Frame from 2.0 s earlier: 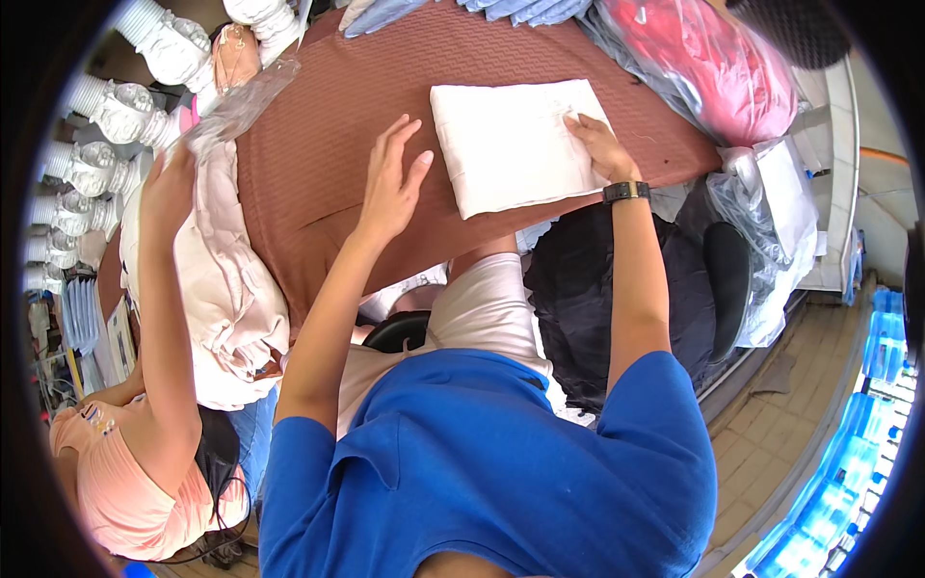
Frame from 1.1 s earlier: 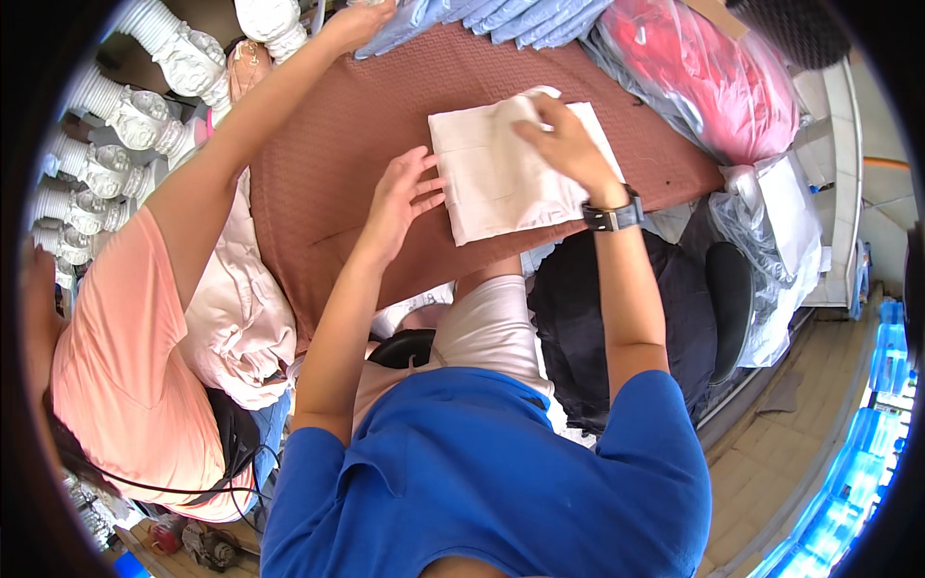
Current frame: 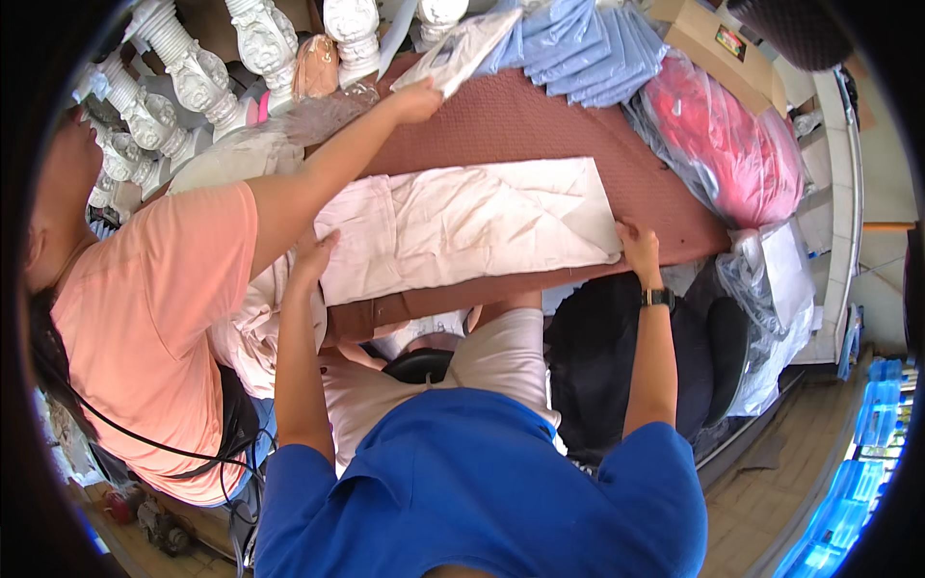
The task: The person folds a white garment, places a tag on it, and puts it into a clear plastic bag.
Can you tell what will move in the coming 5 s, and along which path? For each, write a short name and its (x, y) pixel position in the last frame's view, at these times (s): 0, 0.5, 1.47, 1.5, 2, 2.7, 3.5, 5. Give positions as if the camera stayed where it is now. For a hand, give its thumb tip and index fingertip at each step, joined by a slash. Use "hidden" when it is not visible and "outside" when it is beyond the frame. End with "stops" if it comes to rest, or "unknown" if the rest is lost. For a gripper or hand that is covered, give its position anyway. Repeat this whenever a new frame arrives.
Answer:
white folded garment: (470, 224) (472, 226) (466, 227) (465, 227) (462, 227) (460, 225) (459, 225) (536, 218)
left hand: (338, 229)/(314, 203) (396, 232)/(397, 201) (328, 244)/(305, 236) (332, 243)/(310, 234) (313, 233)/(303, 226) (328, 219)/(316, 201) (334, 274)/(333, 238) (492, 223)/(469, 182)
right hand: (619, 225)/(624, 218) (605, 222)/(605, 215) (554, 251)/(552, 231) (553, 253)/(550, 234) (391, 233)/(395, 216) (351, 296)/(345, 271) (370, 225)/(368, 200) (586, 190)/(595, 188)

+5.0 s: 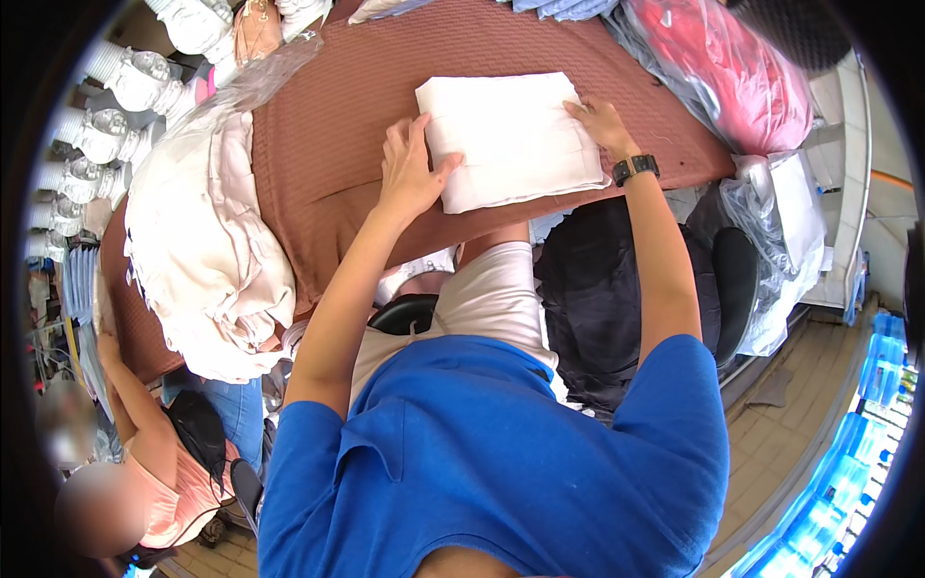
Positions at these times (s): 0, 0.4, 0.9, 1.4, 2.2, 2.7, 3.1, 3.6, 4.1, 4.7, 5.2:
white folded garment: (512, 140) (510, 141) (503, 147) (510, 143) (405, 143) stops
clear plastic bag: (264, 77) (264, 77) (264, 77) (264, 77) (264, 77) (264, 77) (264, 77) (264, 77) (260, 75) (322, 132) (351, 136)
left hand: (457, 153)/(426, 112) (483, 134)/(469, 97) (498, 142)/(483, 104) (447, 158)/(425, 154) (336, 137)/(321, 136) (356, 227)/(352, 195) (347, 220)/(352, 198) (405, 125)/(392, 95) (280, 112)/(280, 90) (373, 225)/(364, 183) (361, 226)/(348, 214)
right hand: (565, 105)/(577, 103) (567, 107)/(582, 102) (516, 129)/(522, 95) (542, 94)/(543, 60) (482, 171)/(489, 164) (456, 196)/(451, 167) (470, 180)/(463, 169) (404, 113)/(396, 85) (395, 114)/(392, 85) (428, 70)/(434, 83) (477, 184)/(504, 173)

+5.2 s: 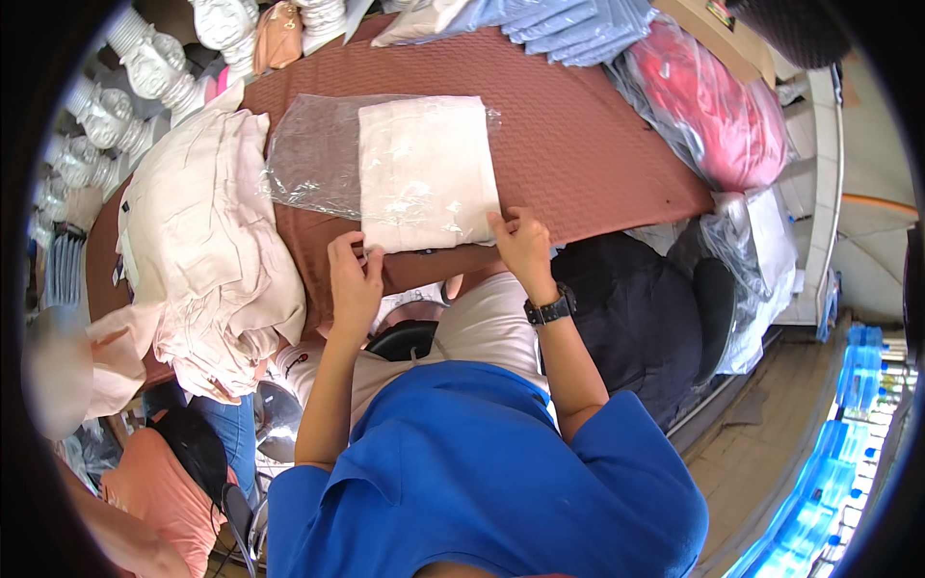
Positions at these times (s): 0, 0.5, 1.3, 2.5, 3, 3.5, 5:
white folded garment: (426, 173) (428, 199) (432, 206) stops
clear plastic bag: (376, 152) (376, 152) (372, 165) (383, 136) (325, 178) (325, 178) (393, 123)
left hand: (379, 247)/(366, 233) (385, 257)/(377, 263) (366, 203)/(355, 191) (333, 160)/(318, 139) unknown
right hand: (490, 217)/(513, 208) (496, 228)/(506, 238) (486, 136)/(505, 132) (387, 212)/(363, 159) unknown

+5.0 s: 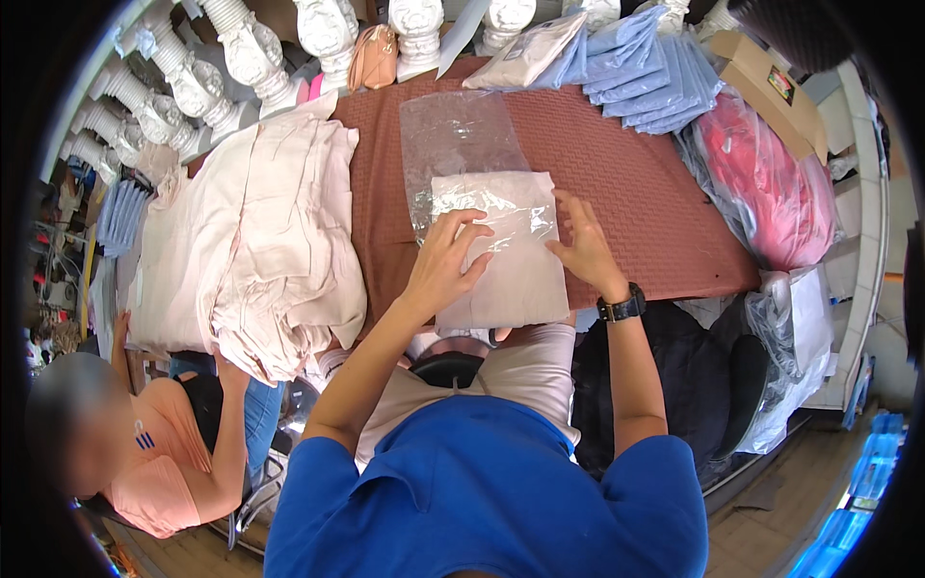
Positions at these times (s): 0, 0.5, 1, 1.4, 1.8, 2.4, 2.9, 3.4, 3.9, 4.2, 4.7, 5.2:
clear plastic bag: (470, 166) (463, 156) (462, 150) (459, 141) (453, 144) (460, 145) (459, 144) (451, 151) (450, 153) (449, 151) (460, 131) (457, 134)
left hand: (483, 259)/(486, 237) (475, 229)/(495, 207) (470, 214)/(491, 190) (444, 180)/(470, 158) (417, 157)/(451, 132) (447, 162)/(464, 128) (474, 142)/(481, 130) (459, 150)/(470, 137) (461, 153)/(461, 142) (456, 139)/(457, 134) (431, 159)/(458, 128) (438, 159)/(468, 135)
right hand: (552, 238)/(557, 191) (547, 198)/(556, 181) (519, 212)/(541, 176) (510, 149)/(515, 131) (495, 113)/(501, 101) (502, 126)/(506, 111) (485, 144)/(503, 117) (480, 152)/(497, 117) (475, 155)/(493, 117) (485, 151)/(498, 117) (532, 192)/(563, 190) (521, 207)/(524, 197)

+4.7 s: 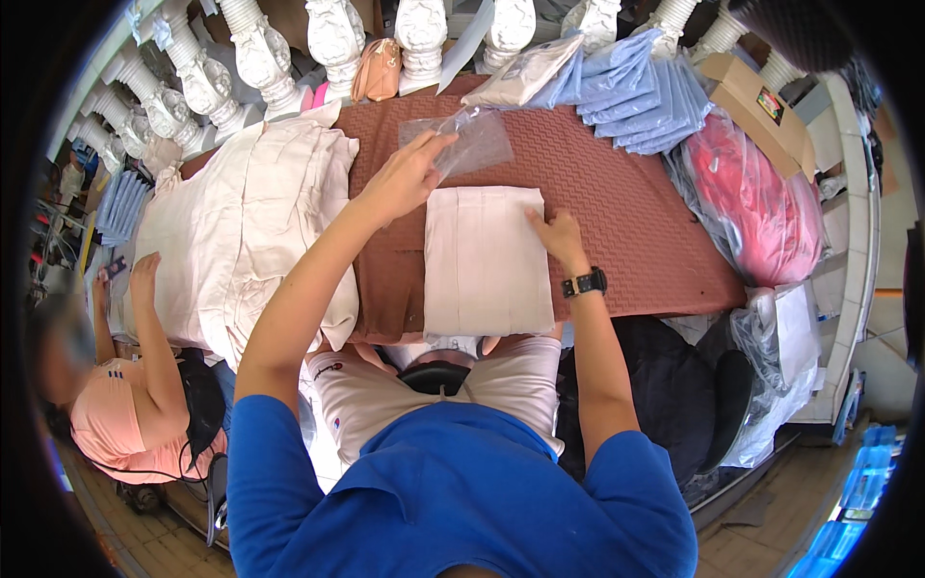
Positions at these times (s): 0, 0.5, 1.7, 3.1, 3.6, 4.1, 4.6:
white folded garment: (487, 260) (480, 260) (520, 267) (474, 256) (470, 257) stops
clear plastic bag: (457, 146) (454, 148) (456, 149) (450, 153) (442, 153) (435, 155) (429, 156)
left hand: (428, 171)/(455, 143) (435, 172)/(464, 150) (455, 172)/(473, 137) (516, 207)/(539, 178) (487, 219)/(511, 193) (472, 212)/(501, 182) (462, 210)/(487, 183)
right hand: (523, 208)/(554, 207) (512, 222)/(516, 212) (565, 257)/(565, 240) (513, 205)/(514, 188) (517, 207)/(506, 204) (506, 203)/(495, 198) (504, 208)/(497, 204)

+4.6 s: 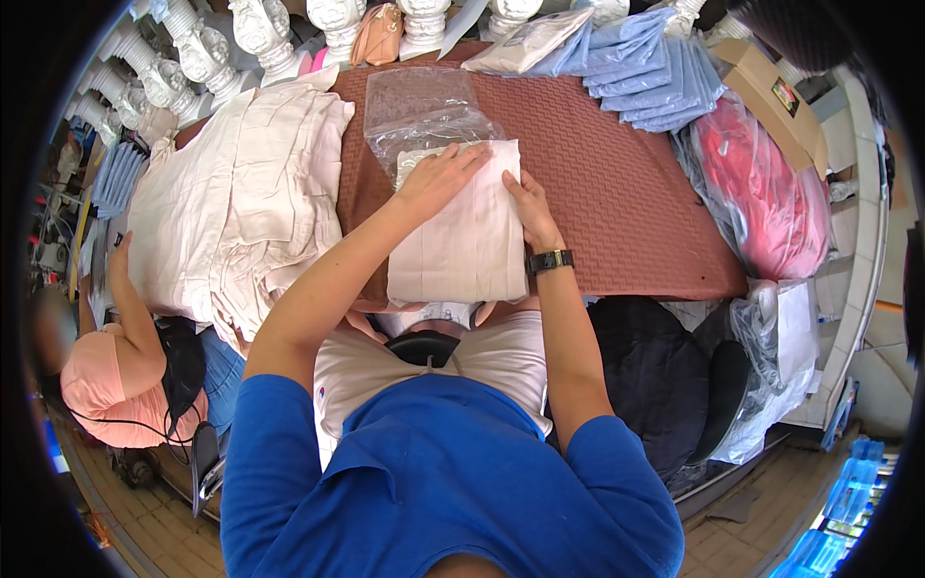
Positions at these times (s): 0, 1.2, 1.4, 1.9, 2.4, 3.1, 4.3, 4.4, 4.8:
white folded garment: (458, 223) (514, 214) (515, 214) (518, 212) (526, 175) (557, 211) (536, 218) stops
clear plastic bag: (426, 118) (402, 133) stops
navy blue clothing tag: hidden hidden hidden hidden hidden (532, 220) (508, 236) (511, 235) (546, 203)
left hand: (458, 175)/(486, 148) (453, 248)/(431, 227) (468, 257)/(446, 243) (479, 238)/(476, 231) (508, 167)/(512, 174) (507, 217)/(507, 224) (497, 237)/(477, 216) (497, 231)/(479, 216) (521, 181)/(514, 167)
right hand: (502, 175)/(496, 171) (522, 285)/(558, 238) (499, 306)/(524, 255) (494, 291)/(504, 234) (546, 223)/(540, 182) (563, 245)/(562, 229) (537, 195)/(537, 166) (524, 186)/(525, 162) (578, 168)/(574, 157)

